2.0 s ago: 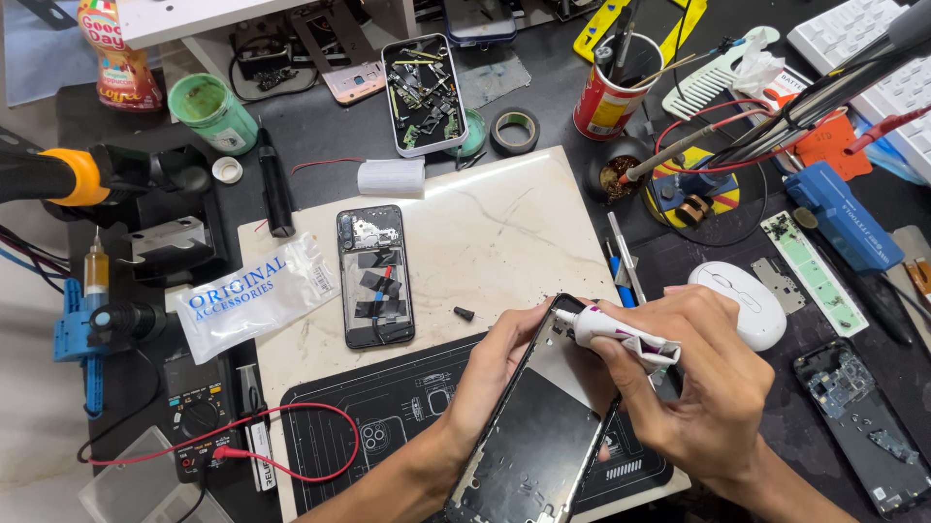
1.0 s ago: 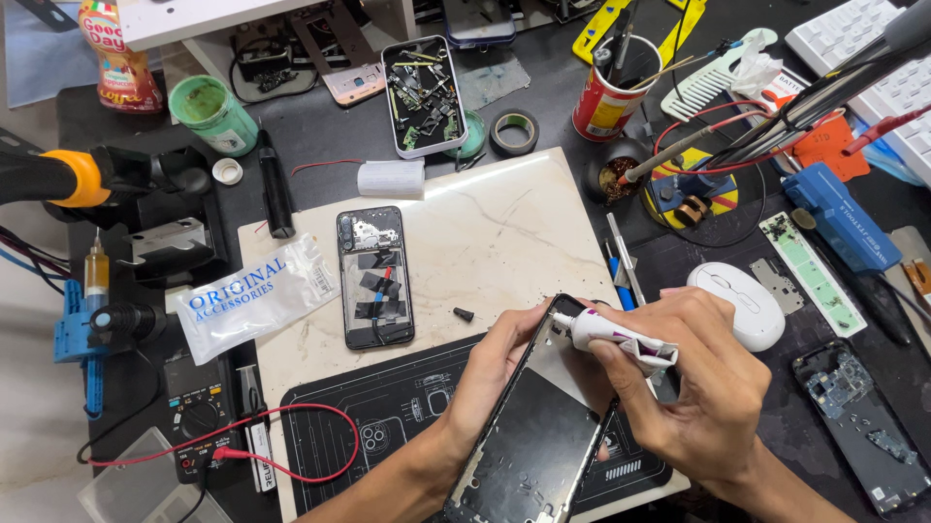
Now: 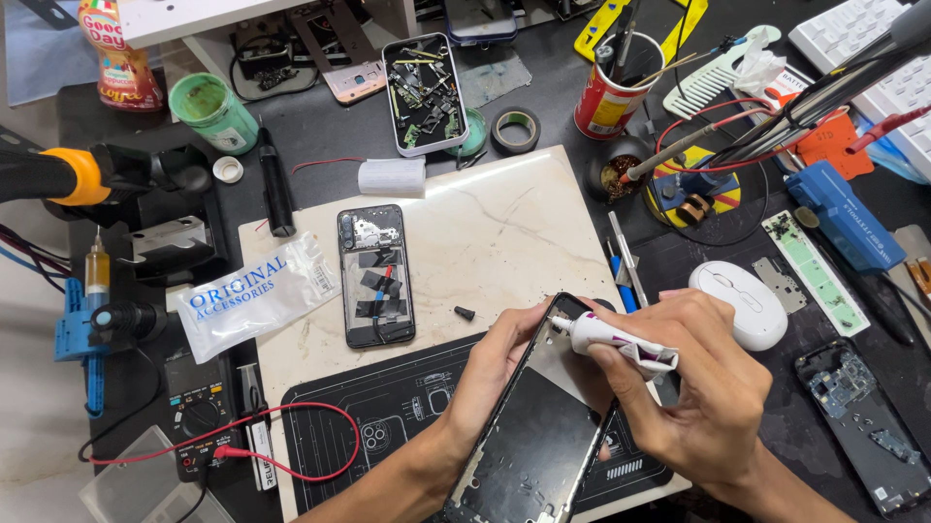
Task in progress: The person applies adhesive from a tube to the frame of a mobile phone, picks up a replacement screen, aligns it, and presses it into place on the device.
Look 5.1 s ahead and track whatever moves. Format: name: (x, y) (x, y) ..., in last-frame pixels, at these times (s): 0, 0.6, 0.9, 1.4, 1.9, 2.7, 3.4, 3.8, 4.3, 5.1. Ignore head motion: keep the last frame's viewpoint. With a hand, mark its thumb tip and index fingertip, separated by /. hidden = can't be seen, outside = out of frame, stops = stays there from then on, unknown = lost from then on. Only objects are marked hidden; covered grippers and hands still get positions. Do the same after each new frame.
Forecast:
white and purple adhesive tube: (612, 340) (613, 345) (613, 345) (611, 347) (610, 348) (607, 354) stops
right hand: (596, 343)/(610, 316) (595, 344)/(605, 320) (594, 346)/(608, 322) (592, 347)/(606, 320) (591, 347)/(604, 324) (590, 355)/(606, 329) stops

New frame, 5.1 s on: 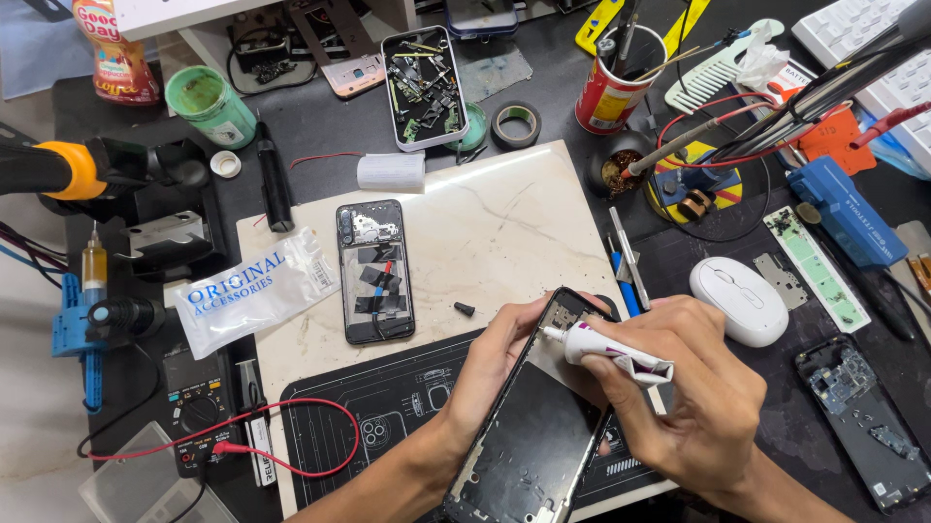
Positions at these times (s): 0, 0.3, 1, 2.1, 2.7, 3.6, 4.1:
white and purple adhesive tube: (608, 350) (606, 355) (604, 359) (602, 364) (599, 367) (597, 373) (596, 380)
right hand: (588, 354)/(602, 324) (587, 359)/(601, 329) (583, 365)/(601, 333) (580, 369)/(600, 334) (578, 372)/(594, 334) (577, 377)/(594, 338) (576, 384)/(587, 348)

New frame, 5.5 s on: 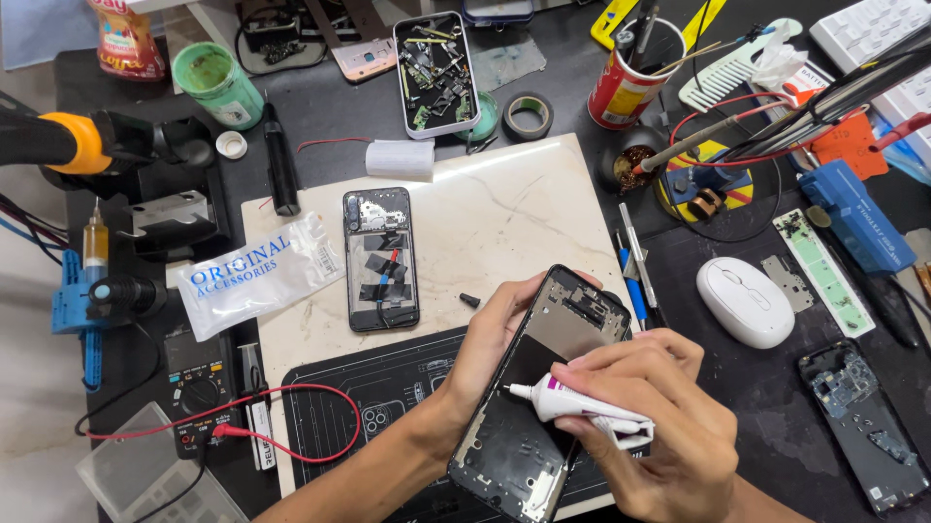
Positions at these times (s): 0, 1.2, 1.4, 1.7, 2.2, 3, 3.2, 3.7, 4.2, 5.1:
white and purple adhesive tube: (579, 407) (561, 433) (567, 428) (566, 429) (569, 422) (572, 416) stops
left hand: (539, 275)/(596, 291) (544, 280)/(604, 300) (541, 286)/(604, 304) (544, 283)/(599, 302) (542, 284)/(597, 301) (545, 285)/(607, 306) stops
right hand: (555, 419)/(569, 368) (535, 438)/(546, 395) (545, 430)/(557, 388) (544, 431)/(557, 388) (550, 429)/(559, 387) (554, 422)/(564, 379) stops

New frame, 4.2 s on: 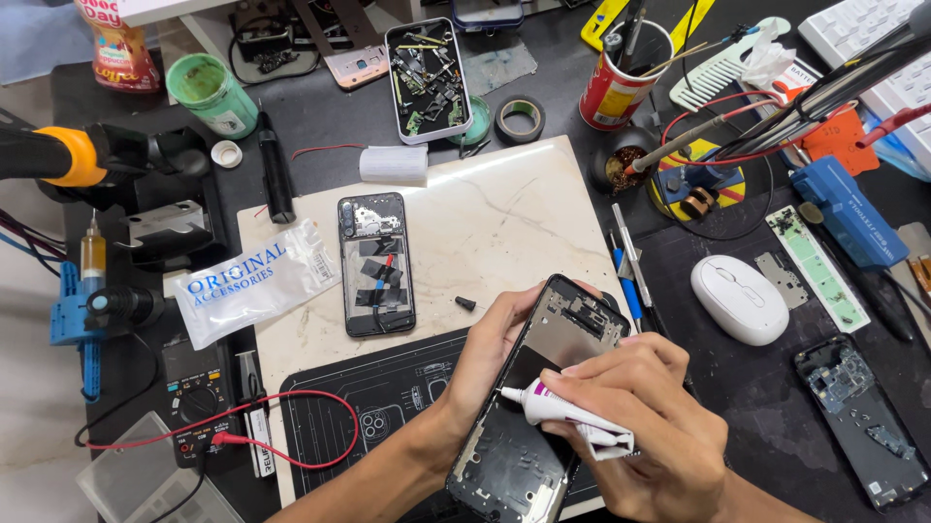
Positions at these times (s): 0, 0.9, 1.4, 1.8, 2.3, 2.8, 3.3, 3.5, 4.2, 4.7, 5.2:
white and purple adhesive tube: (564, 413) (566, 410) (566, 411) (567, 403) (566, 408) (568, 407) (571, 405) (572, 402) (575, 399) stops
right hand: (547, 420)/(555, 377) (546, 419)/(555, 374) (547, 417)/(557, 372) (546, 413)/(556, 365) (546, 414)/(556, 370) (549, 416)/(559, 371) (549, 413)/(562, 368) (550, 414)/(564, 366) (554, 407)/(564, 363) stops

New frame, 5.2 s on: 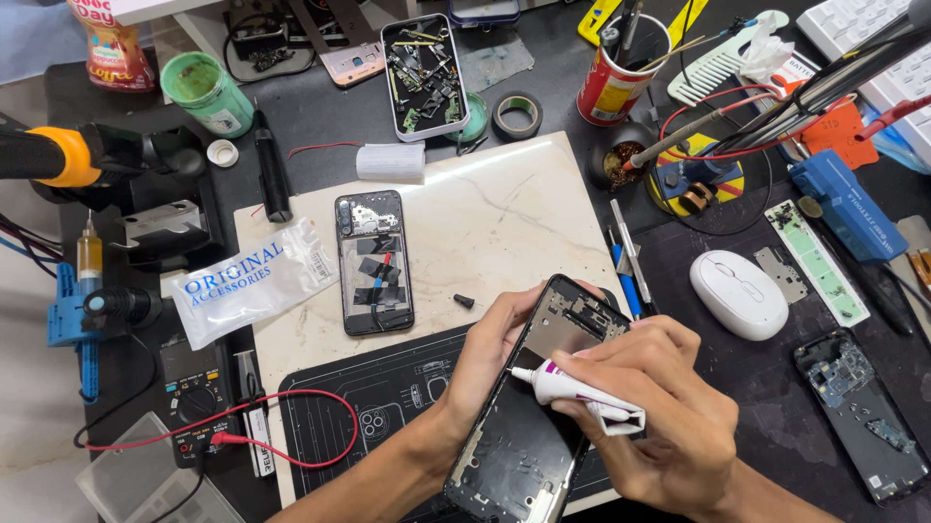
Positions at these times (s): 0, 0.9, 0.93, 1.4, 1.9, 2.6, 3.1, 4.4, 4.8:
right hand: (551, 398)/(565, 357) (555, 395)/(569, 354) (555, 395)/(568, 354) (557, 392)/(567, 350) (555, 388)/(568, 343) (559, 391)/(570, 345) (568, 392)/(576, 342) (557, 398)/(568, 357) (564, 389)/(574, 347)

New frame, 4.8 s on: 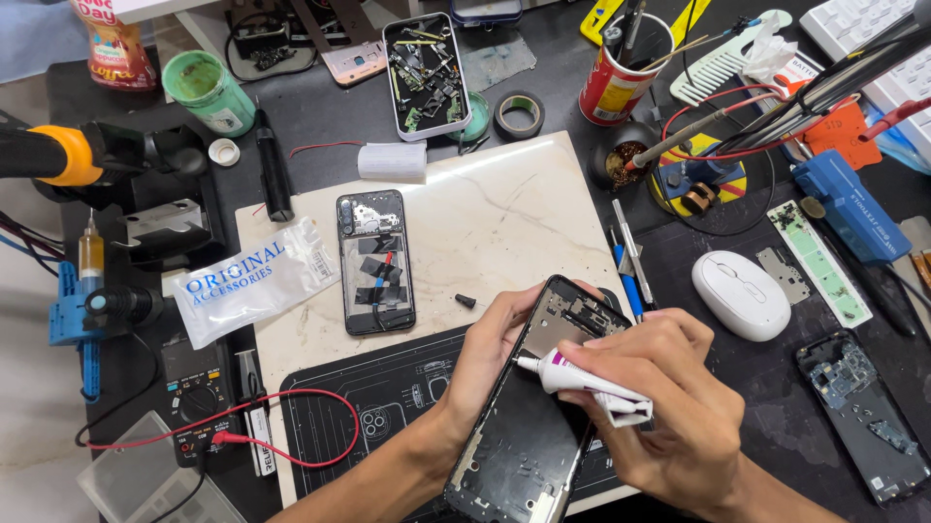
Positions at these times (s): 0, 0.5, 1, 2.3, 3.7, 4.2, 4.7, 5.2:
black and silver phone frame: (534, 404) (533, 406) (533, 406) (532, 408) (537, 393) (523, 357) (554, 377) (538, 418)
white and purple adhesive tube: (583, 381) (584, 378) (584, 376) (589, 366) (640, 292) (673, 220) (711, 217) (707, 255)
left hand: (538, 286)/(597, 299) (537, 285)/(596, 300) (534, 290)/(593, 305) (537, 286)/(599, 300) (527, 286)/(599, 312) (528, 249)/(551, 288) (575, 323)/(576, 290) outside
right hand: (565, 387)/(574, 345) (563, 385)/(572, 343) (566, 381)/(575, 338) (570, 373)/(582, 331) (616, 304)/(628, 264) (684, 235)/(655, 217) (731, 217)/(700, 215) (729, 267)/(691, 256)

